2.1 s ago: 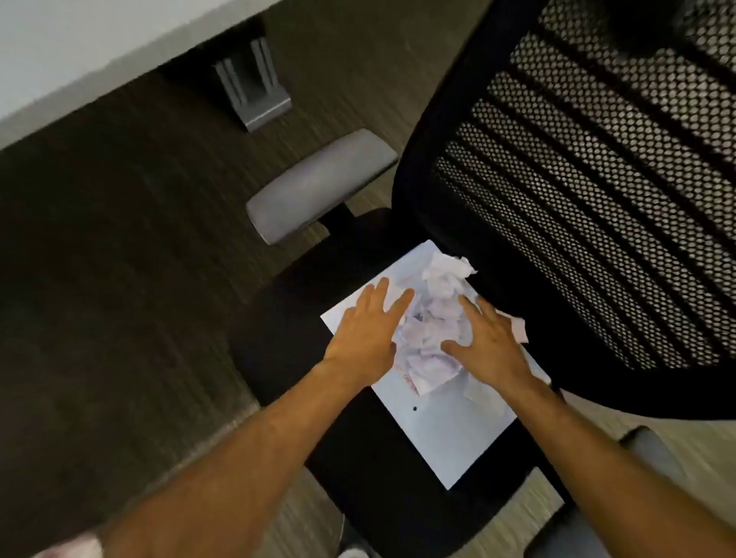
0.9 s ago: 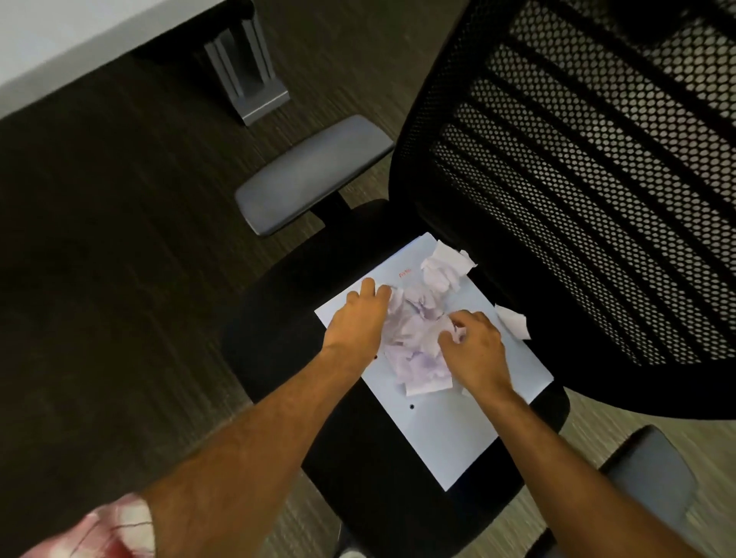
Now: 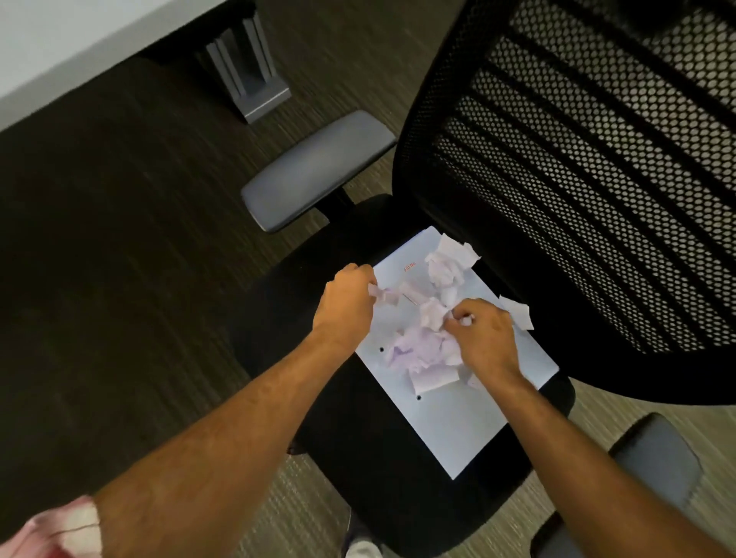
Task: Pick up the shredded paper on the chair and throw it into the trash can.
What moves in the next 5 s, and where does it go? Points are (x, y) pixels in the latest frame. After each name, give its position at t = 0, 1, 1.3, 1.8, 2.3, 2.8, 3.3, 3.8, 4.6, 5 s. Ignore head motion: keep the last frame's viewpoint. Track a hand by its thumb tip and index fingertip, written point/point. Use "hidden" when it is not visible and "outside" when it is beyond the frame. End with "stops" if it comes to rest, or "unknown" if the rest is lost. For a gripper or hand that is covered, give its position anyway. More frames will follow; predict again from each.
small bunch of paper scraps: (383, 296) (200, 365) (57, 434) outside outside outside hidden hidden hidden hidden
large bunch of paper scraps: (428, 343) (327, 366) (138, 424) outside outside outside hidden hidden hidden hidden
bunch of torn paper scraps: (445, 268) (445, 268) (445, 268) (445, 268) (445, 268) (445, 268) (445, 268) (445, 268) (445, 268) (420, 269)
left hand: (366, 299)/(368, 286) (184, 366)/(181, 360) (42, 441)/(41, 434) outside outside outside outside (141, 432)/(143, 404) (401, 336)/(394, 273) (387, 331)/(398, 271)
right hand: (448, 318)/(452, 324) (352, 353)/(358, 358) (172, 400)/(185, 396) outside outside outside outside (222, 423)/(223, 386) (437, 297)/(480, 257) (417, 299)/(443, 240)

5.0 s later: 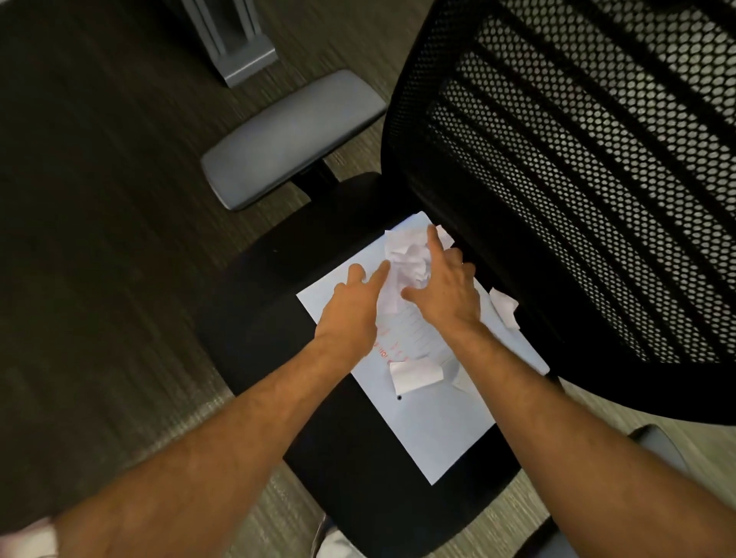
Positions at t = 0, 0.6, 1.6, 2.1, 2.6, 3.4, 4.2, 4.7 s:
small crumpled paper scrap: hidden (381, 295) (35, 436) outside outside hidden hidden hidden
bunch of torn paper scraps: (408, 258) (406, 285) (179, 362) outside outside hidden hidden hidden
left hand: (369, 325)/(383, 259) (373, 299)/(378, 294) (77, 419)/(78, 410) outside outside outside (331, 357)/(327, 313) (438, 277)/(442, 243)
right hand: (403, 290)/(434, 226) (423, 298)/(423, 294) (175, 396)/(182, 393) outside outside outside (469, 360)/(467, 344) (489, 331)/(504, 305)

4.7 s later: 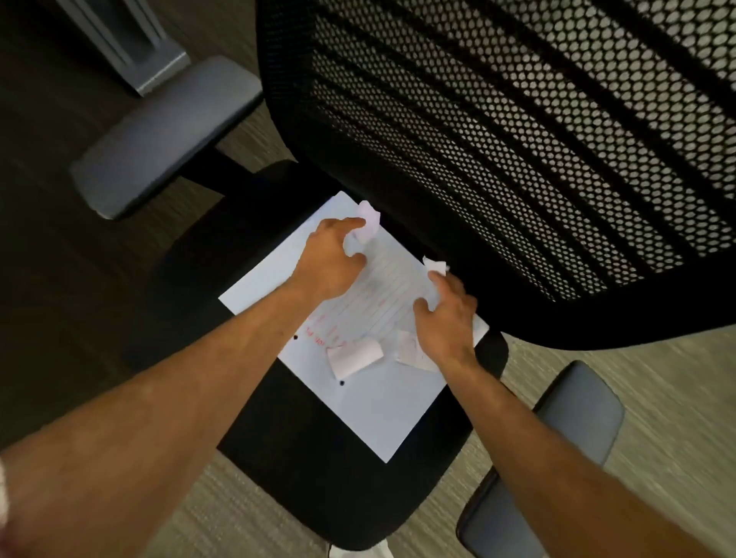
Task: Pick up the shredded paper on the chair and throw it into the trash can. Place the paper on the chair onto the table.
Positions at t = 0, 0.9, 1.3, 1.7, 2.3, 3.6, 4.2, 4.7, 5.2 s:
pair of pinkish paper scraps: (367, 221) (358, 283) (360, 354) (357, 346) (132, 392) outside hidden hidden hidden
pair of white paper scraps: (435, 268) (413, 328) (406, 329) (394, 347) (208, 382) outside hidden hidden hidden
left hand: (361, 256)/(361, 221) (348, 289)/(367, 249) (355, 346)/(357, 328) (339, 349)/(348, 329) (120, 408)/(125, 396) outside outside (143, 432)/(123, 393) (293, 345)/(246, 311)
right hand: (421, 300)/(433, 272) (403, 355)/(413, 318) (410, 358)/(409, 321) (396, 349)/(394, 336) (225, 383)/(219, 383) outside outside (255, 367)/(257, 335) (410, 316)/(434, 274)

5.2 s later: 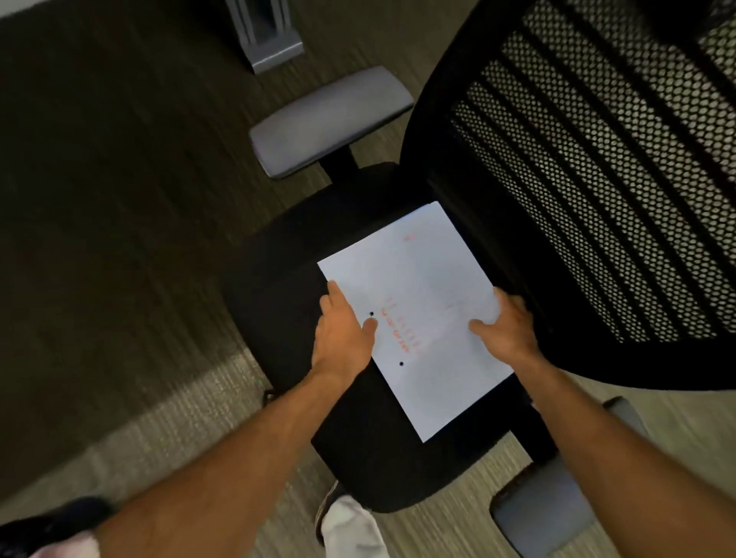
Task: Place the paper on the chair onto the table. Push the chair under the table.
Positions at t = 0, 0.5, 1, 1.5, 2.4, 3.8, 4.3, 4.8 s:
white paper sheets with red writing: (420, 318) (360, 335) outside hidden hidden outside stops
left hand: (372, 319)/(340, 280) (272, 329)/(272, 309) unknown
right hand: (471, 323)/(498, 292) (420, 349)/(426, 343) unknown

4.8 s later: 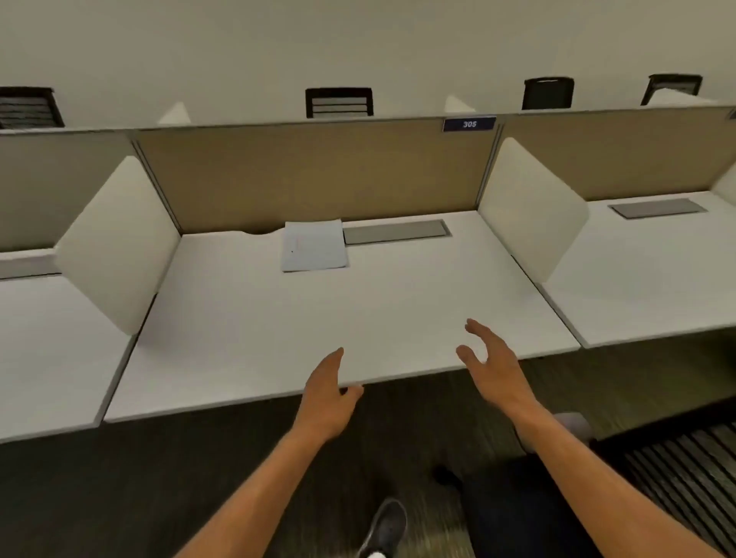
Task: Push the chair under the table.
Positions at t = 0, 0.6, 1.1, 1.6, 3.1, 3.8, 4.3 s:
black mesh office chair: (546, 512) (546, 512) (546, 512) outside (444, 508) (417, 493) (392, 437)
left hand: (359, 384)/(338, 347) outside/(544, 552) outside outside outside outside outside/(413, 547)
right hand: (460, 349)/(467, 323) outside outside outside outside/(696, 518) outside (539, 525)/(533, 503)

